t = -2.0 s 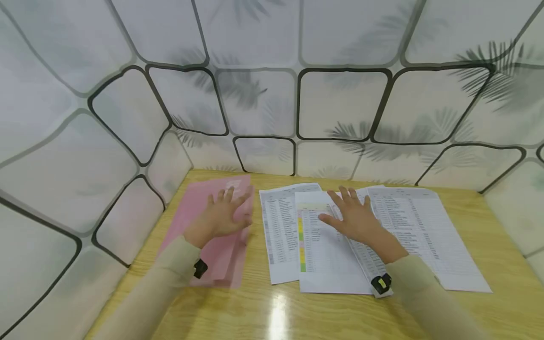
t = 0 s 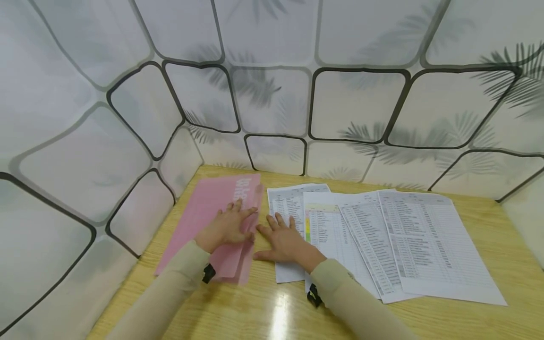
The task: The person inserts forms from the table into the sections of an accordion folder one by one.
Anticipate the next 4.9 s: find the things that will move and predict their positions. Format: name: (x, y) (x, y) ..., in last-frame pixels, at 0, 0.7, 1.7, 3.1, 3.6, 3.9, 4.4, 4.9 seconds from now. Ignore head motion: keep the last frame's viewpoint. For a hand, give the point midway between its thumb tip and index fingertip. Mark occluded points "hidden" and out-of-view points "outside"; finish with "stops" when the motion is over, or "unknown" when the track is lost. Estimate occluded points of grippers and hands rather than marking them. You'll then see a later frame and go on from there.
left hand: (255, 221) (248, 212) (223, 191) stops

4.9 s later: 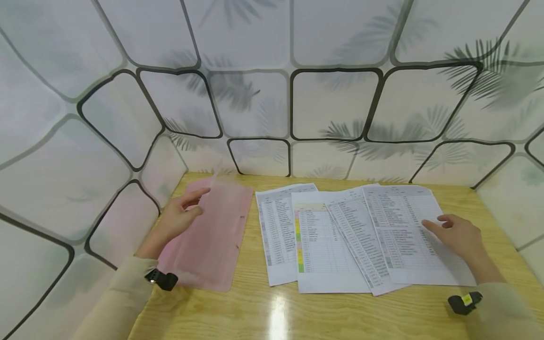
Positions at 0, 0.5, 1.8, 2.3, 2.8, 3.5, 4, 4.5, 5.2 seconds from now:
white printed form with gray bands: (415, 231) (415, 231) hidden hidden (397, 222) (367, 219) (344, 215) (321, 213) (285, 215)
right hand: (433, 221) (454, 235) unknown

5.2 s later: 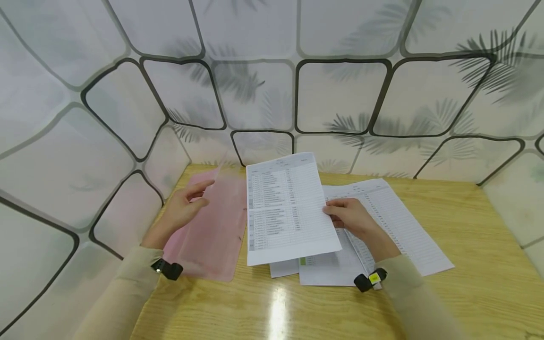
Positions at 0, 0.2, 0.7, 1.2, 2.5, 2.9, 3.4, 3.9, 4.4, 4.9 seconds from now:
pink accordion folder: (208, 224) (208, 224) (205, 224) (200, 225) stops
white printed form with gray bands: (287, 209) (280, 208) (260, 208) (249, 206) (230, 211) (226, 211) (222, 210) (219, 210) (215, 212) (212, 213)
right hand: (323, 206) (316, 205) (297, 203) (284, 203) (258, 212) (250, 214) (243, 215) (237, 216) (229, 217) (225, 217)

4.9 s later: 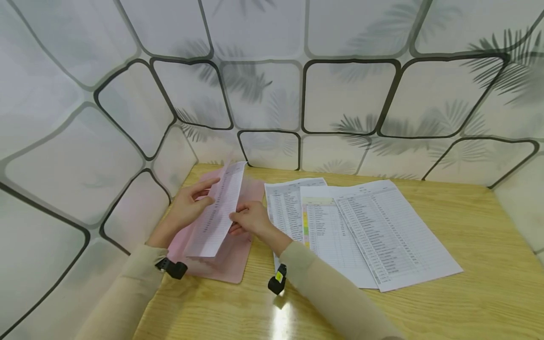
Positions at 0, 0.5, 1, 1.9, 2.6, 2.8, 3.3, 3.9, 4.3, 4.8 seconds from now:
right hand: (231, 216) (230, 218) (229, 218) (295, 208) (347, 210) (365, 211) (402, 215) (418, 223) (422, 229) (422, 229)

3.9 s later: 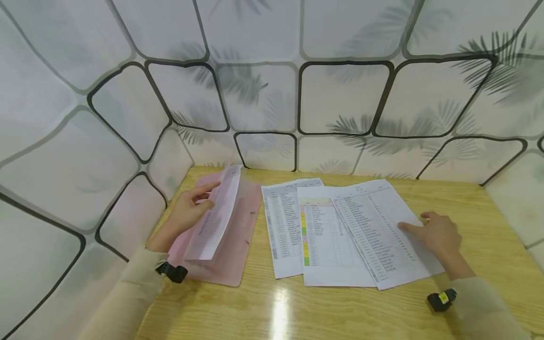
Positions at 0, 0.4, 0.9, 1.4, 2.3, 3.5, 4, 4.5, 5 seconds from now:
white printed form with a long list: (389, 230) (389, 230) (390, 230) (391, 229) (391, 228) (366, 217) (354, 215) (342, 213) (328, 210)
right hand: (413, 221) (417, 226) (417, 227) (418, 226) (418, 224) (398, 218) (385, 216) (373, 212) (358, 209)

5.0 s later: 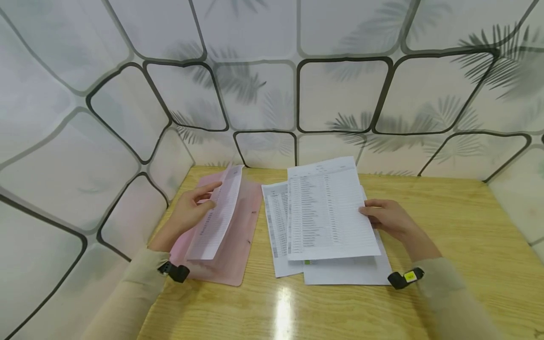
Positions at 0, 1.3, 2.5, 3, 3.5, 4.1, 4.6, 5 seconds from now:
white printed form with a long list: (328, 209) (295, 211) (274, 215) (267, 214) (261, 214) (257, 215) stops
right hand: (358, 208) (326, 206) (304, 207) (298, 206) (292, 206) (287, 207) (286, 204) (282, 208)

